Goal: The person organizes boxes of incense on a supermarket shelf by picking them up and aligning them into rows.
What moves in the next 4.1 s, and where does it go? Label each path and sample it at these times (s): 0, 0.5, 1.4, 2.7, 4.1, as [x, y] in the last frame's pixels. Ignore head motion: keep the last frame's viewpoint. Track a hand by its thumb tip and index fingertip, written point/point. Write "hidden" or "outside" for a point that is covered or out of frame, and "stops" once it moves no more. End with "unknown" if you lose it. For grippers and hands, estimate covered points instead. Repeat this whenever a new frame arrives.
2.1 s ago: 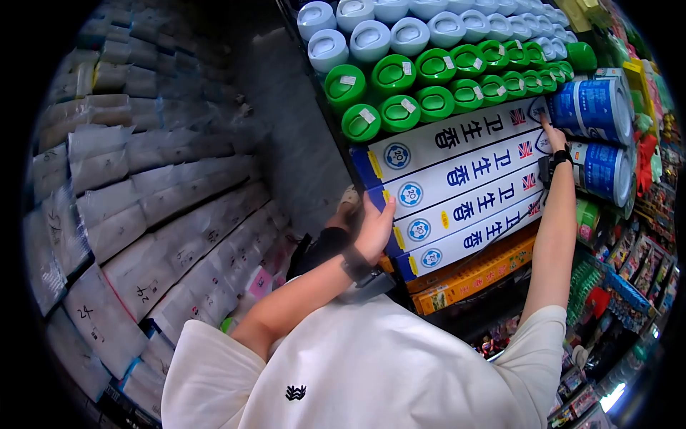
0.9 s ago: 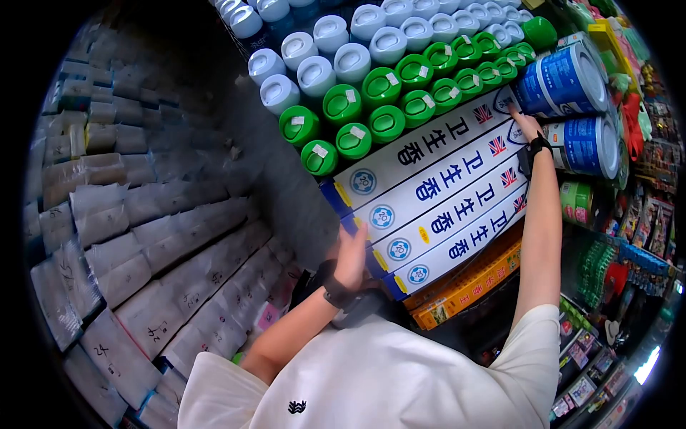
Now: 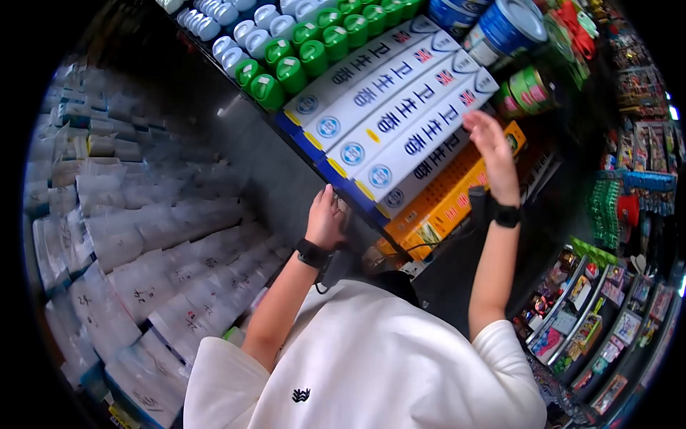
white and blue incense box: hidden [544, 179] [544, 179] [544, 179] [548, 229]
left hand: [327, 188]/[337, 189] [341, 167]/[336, 174] [371, 248]/[363, 260] [512, 273]/[507, 269] [532, 280]/[526, 246]
right hand: [477, 129]/[472, 113] [479, 296]/[475, 286] [442, 296]/[440, 289] [520, 241]/[517, 242] [504, 289]/[508, 280]

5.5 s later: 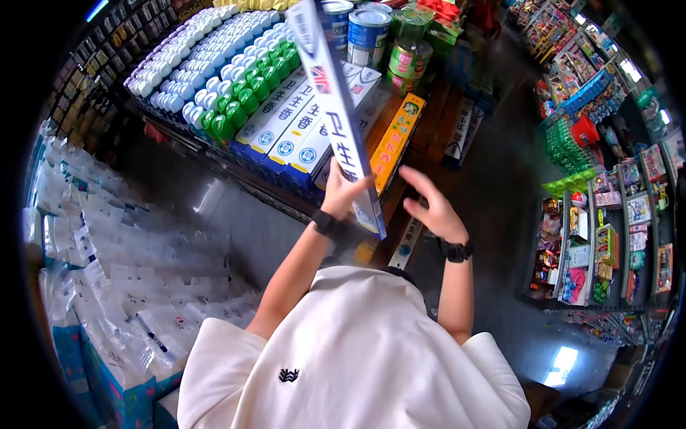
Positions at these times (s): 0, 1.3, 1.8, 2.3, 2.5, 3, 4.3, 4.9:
white and blue incense box: [337, 120] [403, 126] [395, 87] [389, 89] [399, 95] [396, 118] [391, 145] [364, 122]
left hand: [374, 177]/[355, 157] [391, 181]/[372, 141] [384, 174]/[376, 128] [362, 141]/[365, 121] [375, 159]/[370, 145] [372, 165]/[373, 158] [387, 141]/[380, 140] [349, 194]/[335, 158]
right hand: [403, 205]/[406, 170] [441, 137]/[486, 85] [434, 132]/[442, 92] [386, 177]/[379, 166] [390, 170]/[387, 160] [393, 179]/[388, 171] [396, 211]/[392, 204] [357, 160]/[353, 162]

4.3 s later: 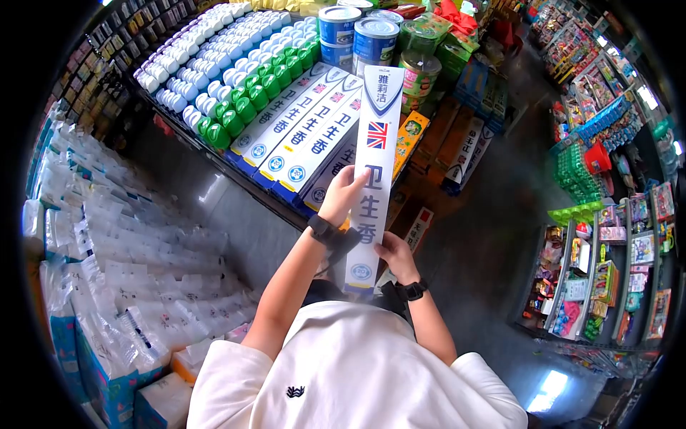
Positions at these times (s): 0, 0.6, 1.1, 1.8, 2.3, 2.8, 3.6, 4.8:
white and blue incense box: [372, 180] [359, 156] [353, 151] [353, 149] [351, 152] [351, 151] [351, 150] [347, 161]
left hand: [369, 174]/[365, 170] [331, 221]/[320, 182] [318, 223]/[326, 195] [320, 217]/[327, 196] [317, 213]/[326, 195] stops
right hand: [375, 246]/[372, 237] [344, 184]/[341, 186] [342, 175]/[355, 173] [343, 176]/[354, 171] [350, 153]/[373, 148] [359, 137]/[378, 132] [351, 111]/[365, 114] [360, 124]/[365, 125]

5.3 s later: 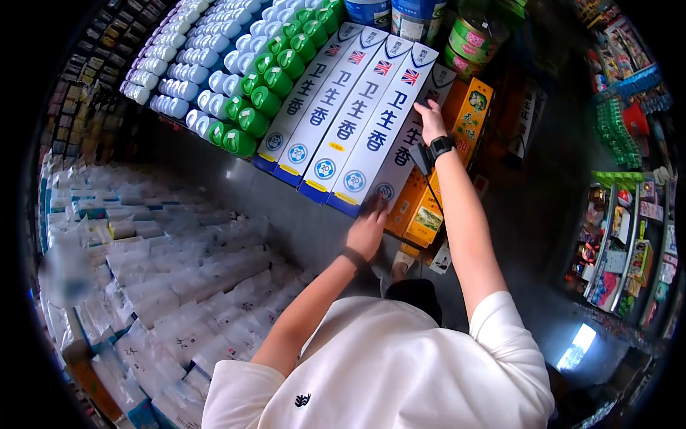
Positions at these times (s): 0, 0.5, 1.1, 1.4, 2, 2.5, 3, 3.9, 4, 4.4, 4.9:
white and blue incense box: [526, 118] [526, 118] [526, 118] [526, 118] [526, 118] [526, 118] [526, 118] [534, 118] [539, 121] [551, 157] [515, 226]
left hand: [376, 223]/[385, 205] [359, 222]/[364, 234] [366, 214]/[370, 230] [380, 232]/[376, 248] [490, 298]/[483, 306] [485, 285]/[479, 290] [513, 242]/[506, 245] [533, 195]/[528, 200] [534, 197]/[528, 202] [524, 223]/[518, 221] [498, 310]/[503, 260]
right hand: [416, 103]/[424, 99] [413, 135]/[430, 126] [422, 137]/[439, 128] [476, 193]/[469, 184] [535, 287]/[531, 283] [530, 271]/[524, 268] [531, 222]/[526, 221] [533, 152]/[530, 156] [541, 155]/[537, 156] [558, 200]/[551, 199] [521, 287]/[512, 280]

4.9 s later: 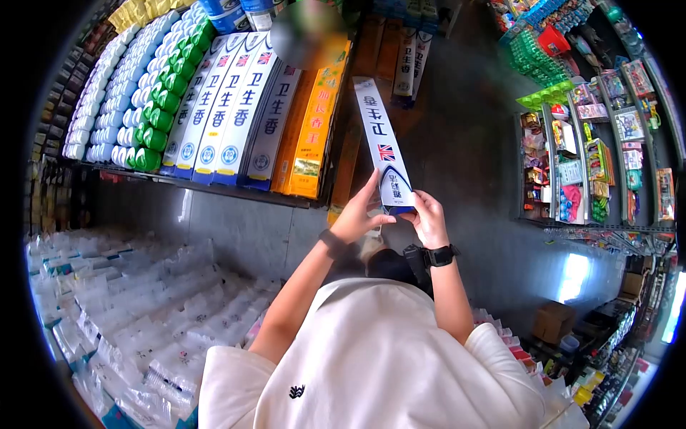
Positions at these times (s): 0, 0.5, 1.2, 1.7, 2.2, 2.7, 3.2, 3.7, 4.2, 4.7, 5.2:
white and blue incense box: [379, 134] [386, 163] [378, 177] [291, 158] [289, 142] [294, 132] [301, 125] [304, 117] [304, 115] [307, 116] [301, 120]
left hand: [394, 224]/[378, 170] [398, 256]/[384, 210] [378, 278]/[379, 255] [288, 253]/[286, 234] [281, 230]/[282, 212] [288, 220]/[289, 203] [303, 212]/[301, 195] [302, 213]/[305, 196] [302, 201]/[305, 193] [307, 196]/[305, 189] [302, 200]/[313, 197]
right hand: [417, 194]/[407, 192] [419, 226]/[409, 221] [415, 253]/[407, 242] [325, 234]/[326, 227] [317, 213]/[318, 211] [313, 212]/[327, 186] [315, 209]/[332, 175] [322, 202]/[335, 176] [308, 207]/[331, 173] [311, 201]/[336, 173] [304, 206]/[329, 177]

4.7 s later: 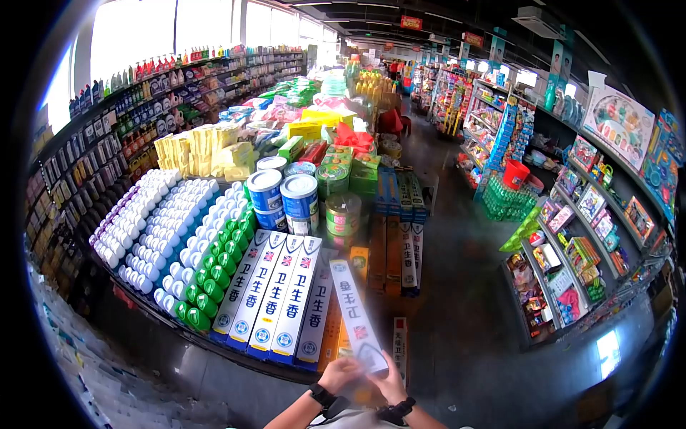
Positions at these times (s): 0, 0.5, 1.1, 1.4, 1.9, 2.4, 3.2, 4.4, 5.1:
white and blue incense box: [355, 315] [350, 318] [339, 326] [336, 323] [336, 316] [336, 317] [338, 317] stops
left hand: [360, 371]/[357, 366] [356, 373]/[362, 371] [348, 382]/[355, 381] [346, 382]/[348, 372] [343, 370]/[341, 351] [337, 366]/[341, 352] [338, 365]/[345, 355] [347, 368]/[353, 360] [337, 367]/[346, 372]
right hand: [366, 373]/[381, 353] [361, 377]/[377, 356] [358, 385]/[359, 375] [357, 379]/[357, 369] [353, 364]/[354, 346] [354, 366]/[355, 350] [351, 372]/[357, 355] [357, 368]/[363, 361] [348, 372]/[354, 366]

